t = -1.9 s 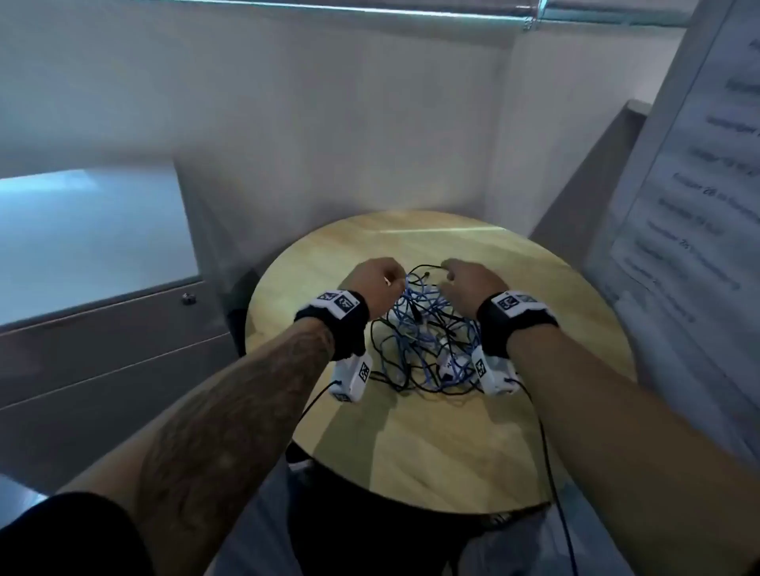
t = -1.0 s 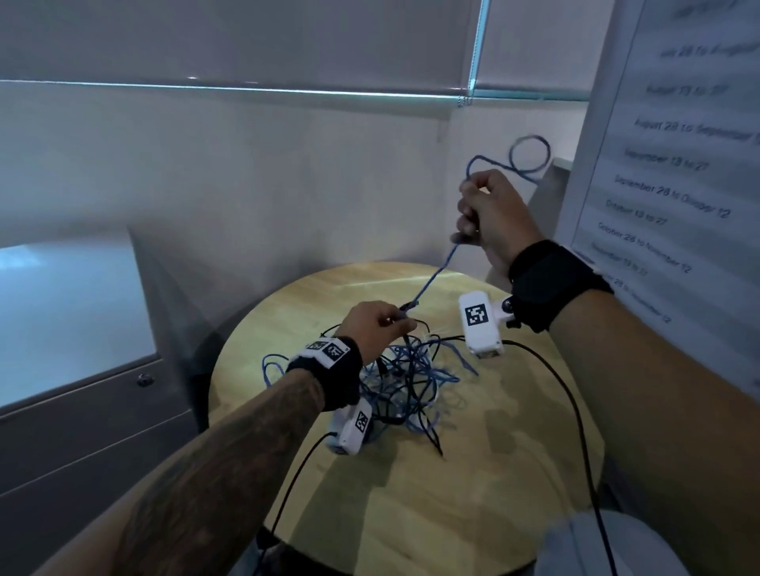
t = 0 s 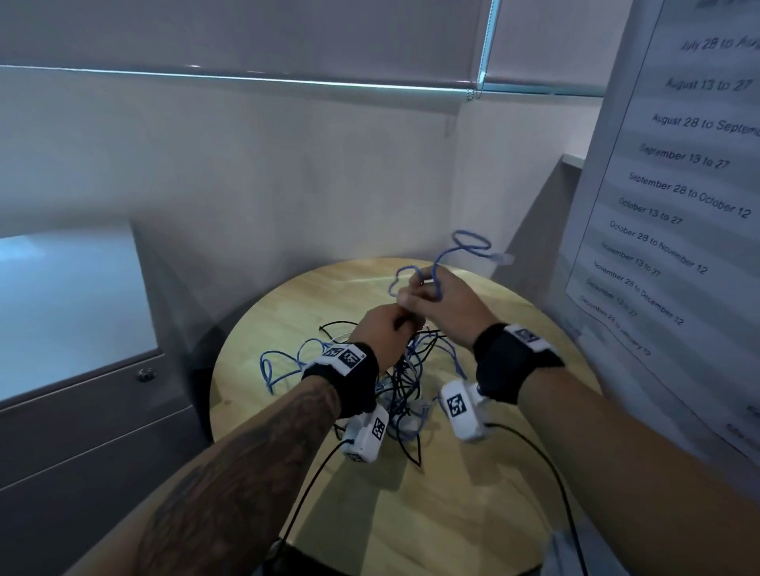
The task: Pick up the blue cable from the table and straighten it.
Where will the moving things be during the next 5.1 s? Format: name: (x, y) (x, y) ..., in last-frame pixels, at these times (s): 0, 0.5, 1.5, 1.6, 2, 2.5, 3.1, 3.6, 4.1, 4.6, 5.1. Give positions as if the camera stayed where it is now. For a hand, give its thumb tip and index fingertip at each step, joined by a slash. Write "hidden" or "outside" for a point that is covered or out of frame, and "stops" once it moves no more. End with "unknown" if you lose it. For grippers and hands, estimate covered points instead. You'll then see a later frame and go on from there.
blue cable: (432, 271) (458, 231) (477, 228) (475, 225) (468, 209) (440, 324) (479, 248) (505, 233) (458, 259) (435, 285) (449, 352)
tangle of black and blue cables: (398, 378) (399, 389) (403, 384) (406, 375) (407, 387) (406, 384) (408, 381) (406, 390) (409, 380) (415, 393) (407, 374)
left hand: (418, 318)/(417, 331) (408, 346)/(410, 354) (419, 335)/(403, 329) (407, 309)/(368, 301) (435, 351)/(433, 350) (423, 321)/(416, 337) (431, 332)/(427, 318) (421, 322)/(419, 340) (426, 323)/(426, 330) (418, 273)/(422, 291) (412, 419)/(393, 373)
right hand: (404, 294)/(416, 288) (462, 249)/(461, 227) (475, 235)/(479, 218) (473, 232)/(476, 215) (460, 192)/(480, 202) (427, 323)/(439, 320) (478, 211)/(470, 226) (469, 190)/(458, 209) (454, 233)/(459, 249) (422, 288)/(427, 289) (447, 346)/(445, 351)

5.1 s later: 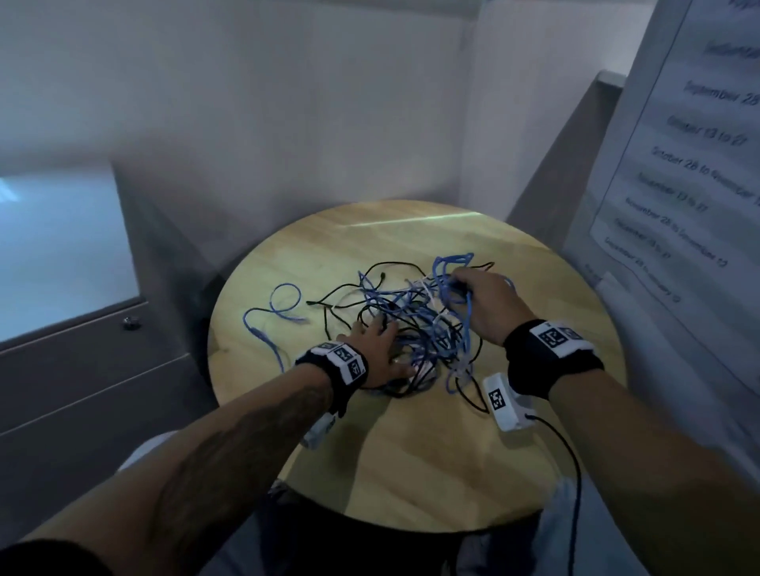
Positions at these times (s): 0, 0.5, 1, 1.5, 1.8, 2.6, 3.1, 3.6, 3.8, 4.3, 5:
blue cable: (456, 299) (464, 318) (453, 340) (456, 354) (450, 356) (403, 365) (409, 390) (386, 388) (379, 385) (402, 422) (397, 421)
tangle of black and blue cables: (410, 323) (429, 287) (420, 297) (439, 298) (455, 294) (434, 299) stops
left hand: (414, 369)/(396, 322) (428, 313)/(416, 284) (306, 372)/(294, 366) (401, 247)/(408, 230) (418, 288)/(437, 276) (338, 309)/(344, 295) (365, 314)/(368, 332) (382, 281)/(373, 315) (376, 276)/(371, 312) (379, 323)/(389, 323) (383, 351)/(394, 357)
right hand: (454, 293)/(451, 298) (456, 293)/(455, 282) (458, 297)/(448, 301) (449, 320)/(444, 319) (452, 334)/(445, 330) (415, 361)/(420, 334) (459, 330)/(456, 312) (422, 308)/(416, 291) (411, 309)/(401, 330) (407, 338)/(401, 344) (389, 369)/(391, 388)

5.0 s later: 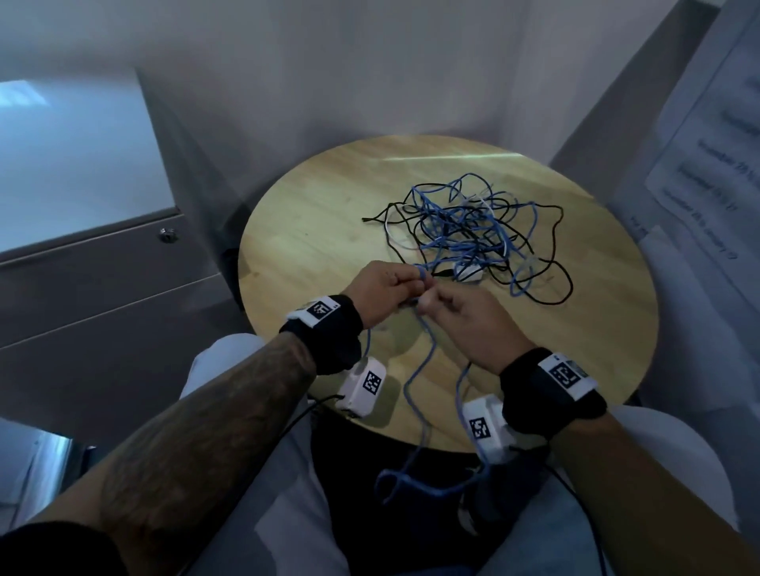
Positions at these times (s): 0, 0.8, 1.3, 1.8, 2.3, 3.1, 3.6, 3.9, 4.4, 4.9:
blue cable: (425, 350) (403, 311) (426, 332) (411, 308) (393, 313) (424, 308) (388, 295) (428, 301) (408, 286) (399, 291)
left hand: (415, 284)/(425, 290) (389, 253)/(402, 246) (422, 286)/(433, 307) (389, 252)/(402, 246) (385, 252)/(395, 250) (420, 268)/(430, 284) (376, 247)/(388, 250) (422, 286)/(432, 308) (402, 256)/(420, 261) (400, 268)/(409, 277)
right hand: (423, 298)/(422, 318) (404, 323)/(394, 329) (458, 275)/(453, 289) (415, 310)/(414, 325) (397, 328)/(405, 349) (450, 279)/(442, 291) (405, 321)/(410, 339) (453, 269)/(444, 283) (423, 298)/(412, 318) (415, 309)/(419, 328)

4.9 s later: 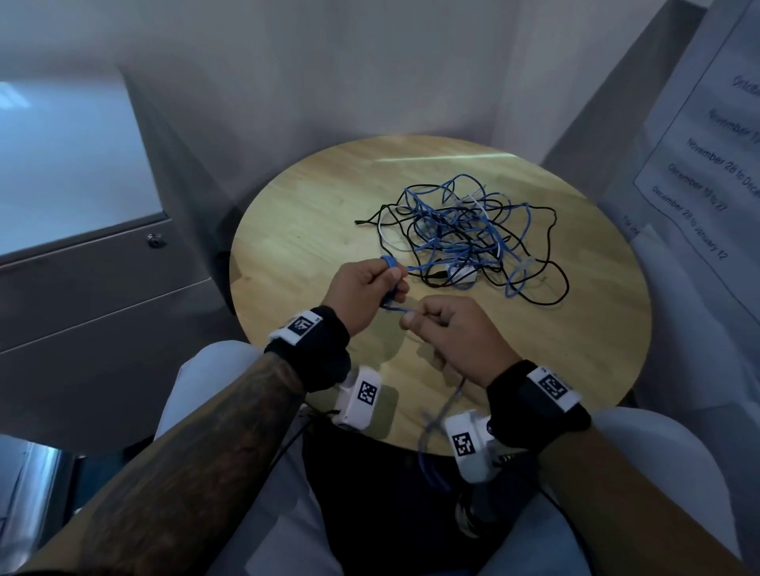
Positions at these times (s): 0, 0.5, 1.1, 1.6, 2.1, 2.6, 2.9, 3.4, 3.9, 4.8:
blue cable: (392, 295) (417, 312) (383, 281) (410, 309) (395, 285) (378, 281) (407, 298) (410, 302) (410, 299) (404, 293)
left hand: (393, 271)/(402, 280) (417, 302)/(431, 320) (363, 246)/(382, 245) (410, 290)/(416, 314) (384, 252)/(407, 260) (381, 256)/(391, 268) (408, 286)/(407, 309) (404, 271)/(403, 296) (404, 265)/(415, 290) (385, 259)/(391, 283)
right hand: (408, 312)/(412, 332) (433, 287)/(436, 303) (401, 318)/(388, 326) (422, 291)/(422, 311) (418, 307)/(402, 305) (392, 330)/(401, 349) (425, 304)/(423, 315) (427, 293)/(427, 315) (425, 300)/(414, 308) (440, 286)/(431, 285)

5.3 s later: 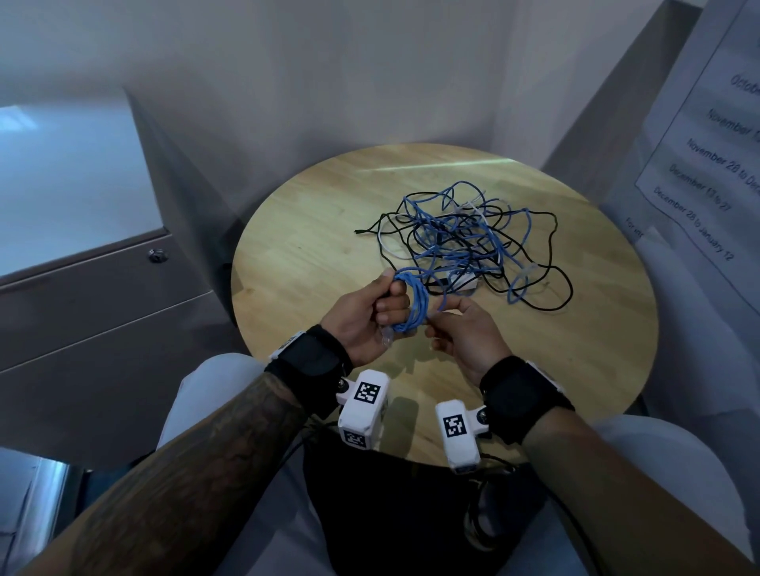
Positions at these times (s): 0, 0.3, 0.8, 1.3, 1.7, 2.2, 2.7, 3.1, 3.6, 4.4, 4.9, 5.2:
blue cable: (411, 300) (408, 306) (412, 302) (429, 328) (413, 320) (432, 356) (407, 311) (413, 317) (415, 320) (409, 318) (408, 320) (410, 338)
left hand: (391, 270)/(396, 291) (388, 273)/(395, 297) (394, 277)/(406, 303) (424, 296)/(418, 324) (424, 299)/(415, 320) (444, 332)/(438, 345) (400, 283)/(409, 290) (411, 291)/(427, 301) (411, 294)/(418, 305) (420, 303)/(415, 308) (414, 303)/(417, 310) (421, 310)/(423, 320)
right hand: (427, 314)/(434, 308) (430, 296)/(428, 294) (399, 309)/(418, 288) (445, 280)/(443, 295) (442, 280)/(432, 280) (513, 250)/(498, 262) (428, 321)/(426, 321) (429, 297)/(420, 291) (428, 284)/(426, 299) (438, 284)/(430, 288) (431, 288)/(426, 275) (434, 295)/(426, 292)

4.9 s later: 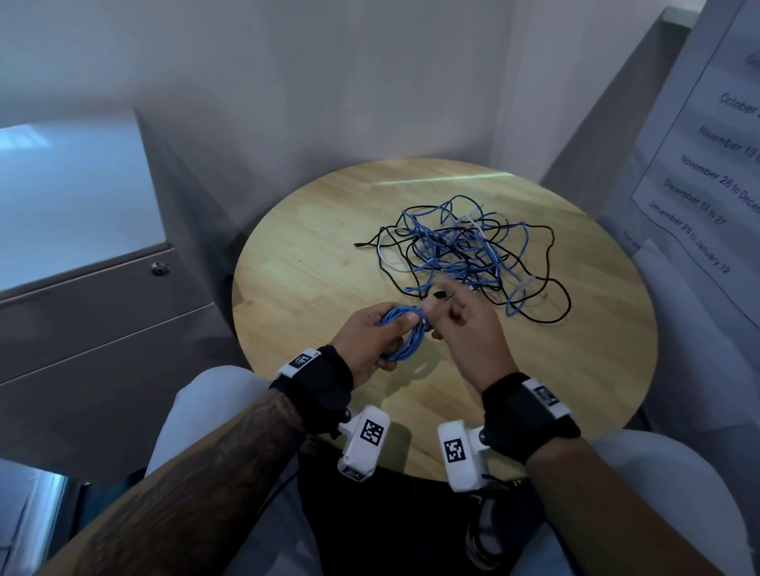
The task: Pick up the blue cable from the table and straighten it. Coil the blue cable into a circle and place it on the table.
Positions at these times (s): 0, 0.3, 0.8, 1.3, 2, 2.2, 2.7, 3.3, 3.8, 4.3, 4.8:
blue cable: (405, 333) (407, 350) (405, 347) (410, 362) (415, 332) (415, 332) (414, 333) (385, 308) (304, 278) (305, 274) (307, 270)
tangle of black and blue cables: (463, 253) (463, 253) (463, 253) (463, 253) (463, 253) (463, 253) (463, 253) (463, 253) (463, 253) (463, 253) (483, 258)
blue cable: hidden hidden hidden hidden hidden hidden hidden hidden (491, 251) (510, 175) (524, 115)
left hand: (411, 315)/(414, 323) (418, 322)/(421, 333) (416, 326)/(421, 339) (417, 338)/(425, 349) (415, 315)/(423, 310) (415, 317)/(422, 308) (414, 315)/(428, 301) (380, 290)/(379, 291) (296, 268)/(287, 282) (379, 205)/(369, 191) (489, 208)/(487, 224)
right hand: (428, 301)/(423, 288) (431, 308)/(423, 305) (437, 322)/(435, 319) (436, 327)/(440, 335) (439, 313)/(427, 309) (437, 317)/(424, 316) (415, 339)/(411, 324) (409, 294)/(409, 298) (489, 252)/(495, 256) (530, 171)/(526, 176) (565, 70)/(566, 76)

